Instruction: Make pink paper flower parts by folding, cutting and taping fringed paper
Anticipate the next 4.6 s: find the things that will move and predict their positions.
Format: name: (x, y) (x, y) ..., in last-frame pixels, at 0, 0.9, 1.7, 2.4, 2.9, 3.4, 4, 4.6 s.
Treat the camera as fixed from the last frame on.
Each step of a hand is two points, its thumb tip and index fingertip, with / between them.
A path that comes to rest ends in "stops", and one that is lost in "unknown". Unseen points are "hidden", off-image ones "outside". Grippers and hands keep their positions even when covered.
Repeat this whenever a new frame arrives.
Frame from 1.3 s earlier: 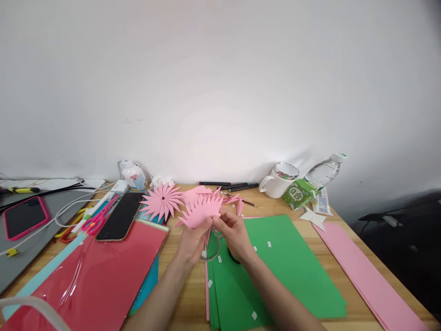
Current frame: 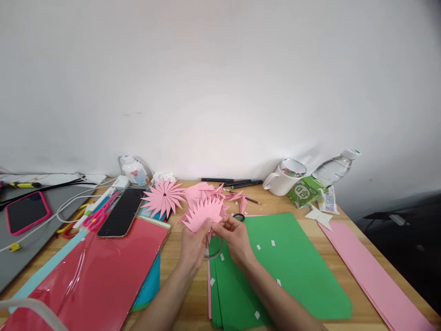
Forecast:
pink spiky paper fan: (203, 213) (204, 211) (205, 212) (212, 215) (211, 216) (210, 211) (202, 215) (202, 215)
right hand: (211, 224)/(217, 226) (217, 219)/(215, 221) (215, 220)/(219, 222) (227, 211)/(222, 211) (222, 214)/(220, 213) (221, 217)/(222, 214) (212, 226)/(217, 222) (211, 227)/(218, 226)

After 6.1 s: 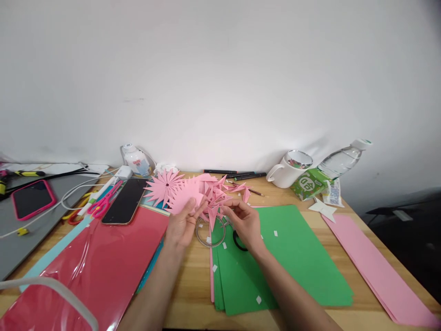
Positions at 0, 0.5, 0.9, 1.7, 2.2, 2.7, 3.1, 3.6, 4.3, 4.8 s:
pink spiky paper fan: (186, 199) (184, 197) (183, 197) (189, 198) (190, 199) stops
folded pink paper petal: hidden hidden (221, 187) (218, 187) (216, 190) (215, 189) (213, 191) (213, 192) hidden hidden
left hand: (197, 200)/(192, 200) (192, 199)/(190, 199) (193, 199)/(187, 198) (198, 200)/(192, 196) (200, 200)/(193, 195) (201, 201)/(194, 191) (203, 201)/(194, 191) (203, 201)/(195, 191) (203, 201)/(197, 201) (204, 203)/(195, 198)
right hand: (222, 209)/(222, 207) (215, 217)/(211, 222) (215, 194)/(218, 196) (211, 200)/(216, 198) (207, 201)/(217, 206) (208, 204)/(215, 199) (207, 204)/(214, 199) (208, 206)/(215, 200) (206, 201)/(211, 200) (206, 203)/(211, 202)

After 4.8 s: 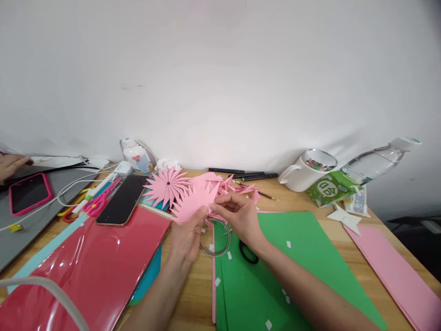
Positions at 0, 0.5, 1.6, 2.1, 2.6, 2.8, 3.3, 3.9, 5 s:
right hand: (209, 208)/(215, 206) (208, 211)/(216, 207) (205, 214)/(215, 207) (206, 215)/(215, 207) (211, 209)/(216, 197) (210, 207)/(212, 203) (211, 212)/(219, 199) (212, 211)/(213, 180) (206, 215)/(217, 206)

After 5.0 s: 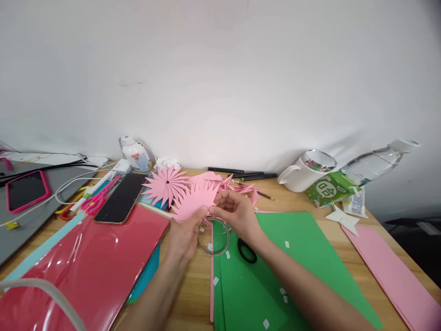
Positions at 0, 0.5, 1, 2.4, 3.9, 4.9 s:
pink spiky paper fan: (195, 200) (194, 200) (196, 197) (195, 198) (183, 197) (189, 199)
right hand: (205, 214)/(216, 205) (207, 212)/(217, 206) (209, 207)/(217, 205) (207, 209)/(213, 208) (227, 208)/(218, 203) (215, 206)/(220, 203)

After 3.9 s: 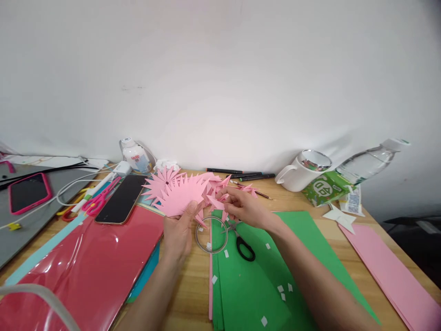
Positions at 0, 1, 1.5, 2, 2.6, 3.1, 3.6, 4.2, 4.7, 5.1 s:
pink spiky paper fan: (182, 197) (187, 199) (191, 199) stops
left hand: (201, 202)/(196, 199) (204, 203)/(199, 195) (205, 204)/(199, 198) (206, 205)/(200, 200) (205, 203)/(203, 204) (204, 203)/(202, 202) (204, 204)/(203, 201) (206, 206)/(202, 205) stops
right hand: (225, 208)/(216, 203) (213, 205)/(217, 203) (206, 209)/(217, 205) (207, 205)/(218, 192) (207, 205)/(220, 185) (206, 206)/(216, 184) (205, 208)/(214, 182) (207, 207)/(216, 178) (205, 207)/(214, 191) (202, 210)/(215, 211)

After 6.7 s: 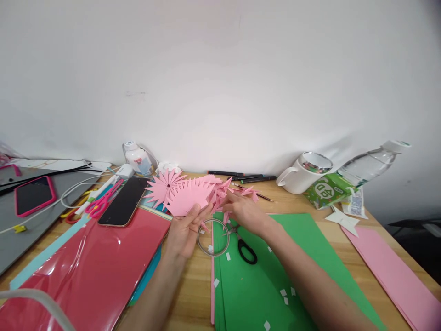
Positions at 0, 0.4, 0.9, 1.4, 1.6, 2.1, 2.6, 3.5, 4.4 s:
pink spiky paper fan: (188, 198) (185, 198) (186, 198) (188, 199) (189, 199) (195, 200) stops
folded pink paper petal: hidden (230, 191) (219, 194) (214, 197) (213, 198) (218, 195) hidden hidden hidden
left hand: (204, 204)/(200, 208) (199, 202)/(197, 207) (203, 204)/(201, 201) (202, 205)/(198, 200) (203, 206)/(197, 204) (208, 206)/(199, 191) (209, 208)/(204, 198) (207, 206)/(202, 193) (207, 206)/(204, 198)
right hand: (229, 213)/(225, 217) (231, 196)/(229, 196) (211, 209)/(214, 205) (207, 209)/(213, 207) (207, 208)/(213, 207) (211, 204)/(217, 204) (209, 205)/(222, 184) (209, 206)/(220, 185) (208, 209)/(223, 189)

